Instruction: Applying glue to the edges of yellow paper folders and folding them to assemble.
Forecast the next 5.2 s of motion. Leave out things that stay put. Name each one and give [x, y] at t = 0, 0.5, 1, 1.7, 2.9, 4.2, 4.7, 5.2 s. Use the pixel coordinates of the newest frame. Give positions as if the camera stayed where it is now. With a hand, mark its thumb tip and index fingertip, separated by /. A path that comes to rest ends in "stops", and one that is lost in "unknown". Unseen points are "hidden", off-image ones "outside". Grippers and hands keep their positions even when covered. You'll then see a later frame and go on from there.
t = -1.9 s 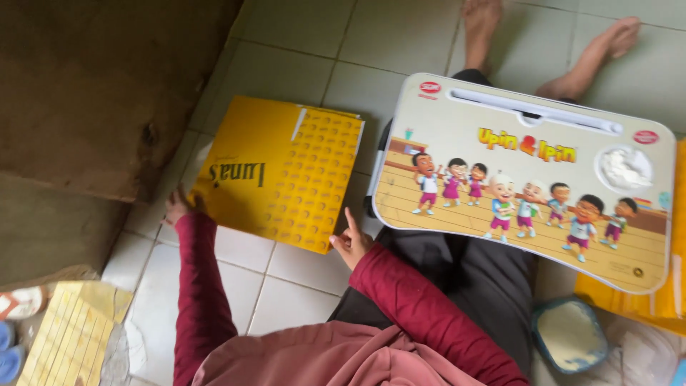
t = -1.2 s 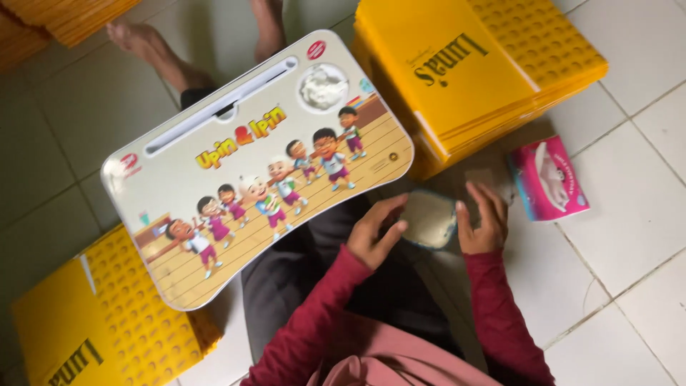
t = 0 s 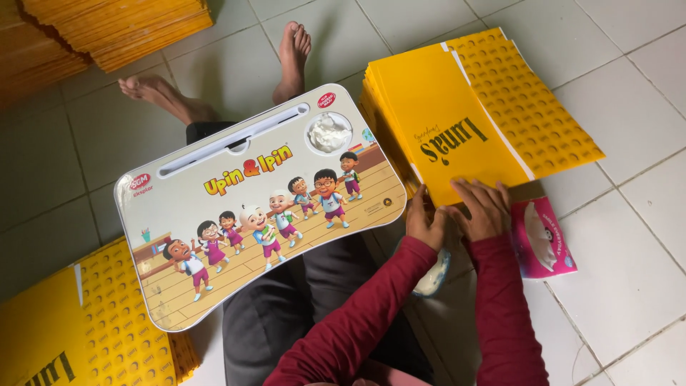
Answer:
yellow Luna's paper folder: [477, 113] [474, 146] [232, 218] [218, 224] [232, 206] [230, 209] stops
thin glue applicator stick: hidden hidden [440, 273] [440, 273] [475, 256] [423, 254] [437, 251] [435, 251]
left hand: [444, 208]/[425, 186] [444, 228]/[437, 190] [166, 328]/[134, 307] [270, 317]/[290, 296] [241, 302]/[238, 284] stops
right hand: [444, 207]/[453, 181] [530, 179]/[574, 171] [315, 290]/[296, 262] [330, 257]/[323, 242] [485, 274]/[487, 266] [425, 257]/[425, 253] [458, 251]/[458, 248] [450, 252]/[450, 250]

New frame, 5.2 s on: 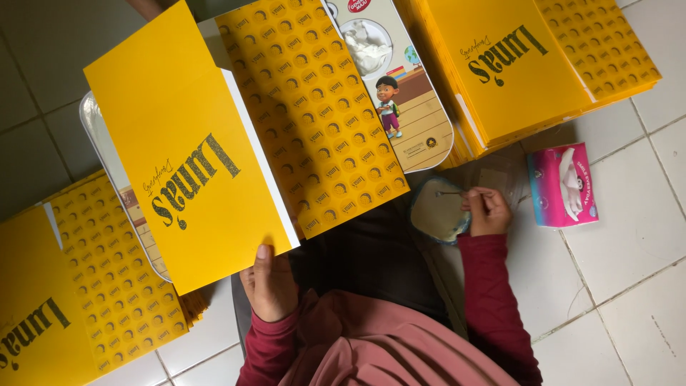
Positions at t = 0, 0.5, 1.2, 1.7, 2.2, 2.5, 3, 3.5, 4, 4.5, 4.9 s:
yellow Luna's paper folder: [244, 137] [247, 139] [246, 138] [260, 143] [257, 144] [258, 143] [261, 142] [257, 141] [257, 140] [258, 140] [262, 136]
thin glue applicator stick: [459, 194] [455, 192] [460, 198] [414, 210] [343, 228] [326, 216] [337, 254] [328, 235] [323, 231] [323, 230] [301, 193]
left hand: [265, 252]/[261, 231] [270, 251]/[267, 232] [270, 252]/[265, 233] [298, 247]/[296, 233] [304, 252]/[304, 241] [310, 254]/[303, 234] stops
right hand: [473, 195]/[473, 193] [467, 195]/[468, 190] [478, 198]/[475, 195] [448, 210]/[454, 203] [355, 230]/[361, 223] [341, 213]/[338, 214] [348, 247]/[345, 250] [337, 229]/[336, 234] [341, 224]/[334, 225] [337, 224]/[334, 227] [316, 179]/[314, 181]

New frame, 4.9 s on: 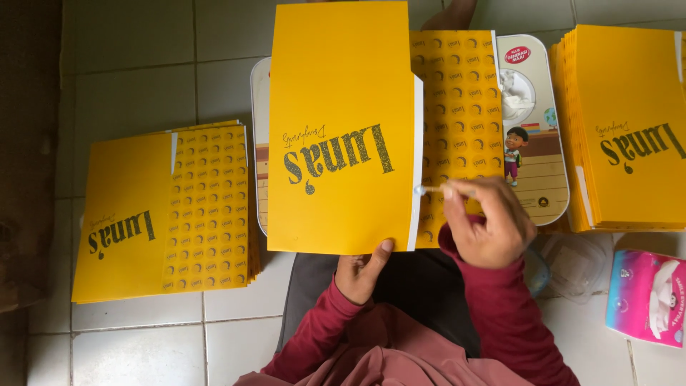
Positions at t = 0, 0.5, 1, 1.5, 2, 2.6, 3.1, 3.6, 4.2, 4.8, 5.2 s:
thin glue applicator stick: [435, 190] [436, 215] [563, 263] [524, 255] [541, 263] [503, 221] [460, 150] [449, 190] [446, 200] [457, 153] [446, 238]
left hand: [387, 251]/[388, 229] [387, 253]/[388, 230] [346, 231]/[355, 207] [357, 224]/[358, 212] [360, 226]/[361, 216] [386, 242]/[389, 233] [387, 251]/[391, 231] [387, 251]/[392, 231] [387, 251]/[392, 229] [387, 251]/[392, 230] [388, 246]/[392, 245]
right hand: [451, 183]/[449, 184] [446, 205]/[447, 206] [583, 269]/[587, 268] [529, 253]/[530, 255] [567, 264]/[564, 267] [545, 225]/[556, 227] [487, 145]/[485, 144] [476, 185]/[472, 182] [469, 194]/[464, 192] [481, 147]/[475, 148] [457, 235]/[465, 233]

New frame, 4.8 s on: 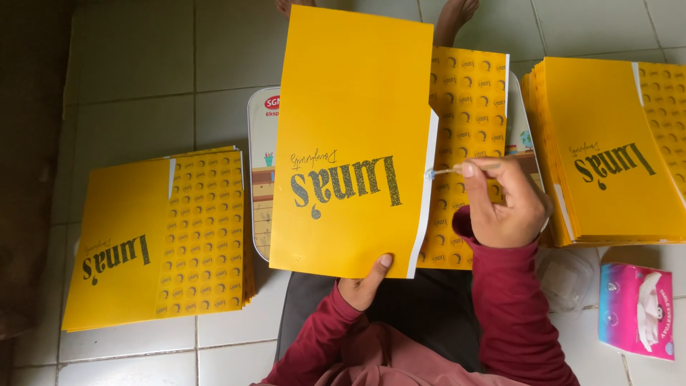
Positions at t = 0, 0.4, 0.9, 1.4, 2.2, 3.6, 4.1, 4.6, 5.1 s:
yellow Luna's paper folder: [388, 150] [390, 149] [374, 145] [370, 145] [372, 145] stops
thin glue applicator stick: [450, 170] [443, 251] [536, 266] [519, 270] [514, 268] [508, 267] [507, 266] [525, 270] [511, 267]
left hand: [385, 265]/[390, 245] [387, 260]/[390, 259] [374, 262]/[374, 240] [373, 261]/[374, 241] stops
right hand: [472, 164]/[467, 166] [453, 247]/[460, 245] [550, 265]/[553, 268] [529, 269]/[528, 272] [531, 267]/[524, 269] [521, 267]/[516, 270] [524, 268]/[517, 274] [548, 273]/[550, 285] [529, 272]/[526, 276]

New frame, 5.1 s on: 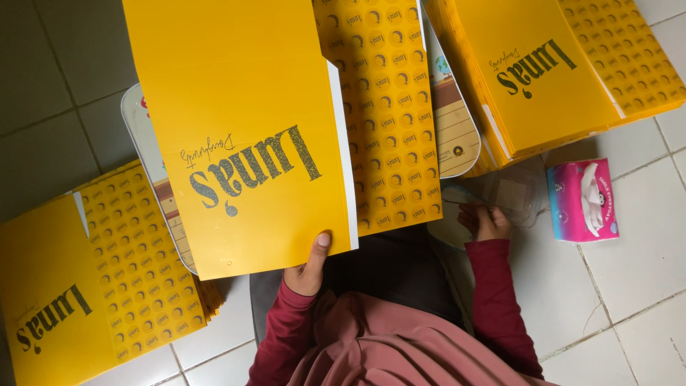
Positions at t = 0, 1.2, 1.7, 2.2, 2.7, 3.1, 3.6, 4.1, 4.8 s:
yellow Luna's paper folder: [286, 120] [302, 125] [301, 122] [298, 128] [302, 122] [300, 120] [300, 121] [300, 120] [312, 134]
thin glue applicator stick: [461, 204] [380, 96] [376, 134] [355, 76] [364, 91] [361, 77] [360, 87] [362, 96] [412, 206]
left hand: [325, 246]/[319, 223] [326, 246]/[329, 235] [325, 245]/[328, 233] [325, 245]/[328, 232] [326, 244]/[329, 233] [324, 242]/[328, 231] [323, 237]/[327, 227] [324, 239]/[328, 230] [318, 234]/[322, 220]
right hand: [478, 204]/[475, 208] [405, 86]/[412, 89] [396, 123]/[402, 123] [379, 63]/[383, 65] [389, 78]/[391, 79] [385, 62]/[389, 65] [387, 82]/[392, 82] [383, 97]/[390, 95] [439, 201]/[449, 196]

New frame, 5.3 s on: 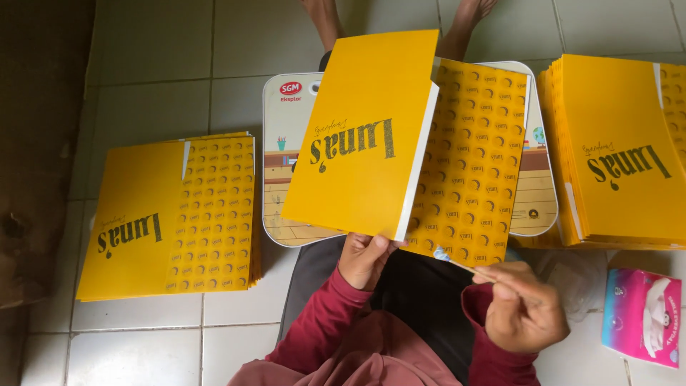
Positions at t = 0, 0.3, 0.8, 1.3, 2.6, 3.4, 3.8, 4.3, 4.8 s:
thin glue applicator stick: [464, 266] [430, 264] [418, 250] [419, 243] [422, 258] [430, 250] [613, 266] [567, 279] [565, 287]
left hand: [384, 240]/[392, 221] [389, 228]/[397, 227] [389, 227]/[400, 228] [390, 225]/[401, 230] [388, 226]/[398, 225] [389, 227]/[398, 227] [380, 228]/[387, 215] [382, 240]/[367, 208] [379, 236]/[368, 206]
right hand: [498, 275]/[510, 276] [452, 280]/[465, 288] [437, 266]/[446, 269] [440, 259]/[445, 267] [455, 265]/[462, 266] [458, 260]/[466, 264] [647, 305]/[654, 299] [566, 294]/[577, 292] [424, 271]/[414, 252]

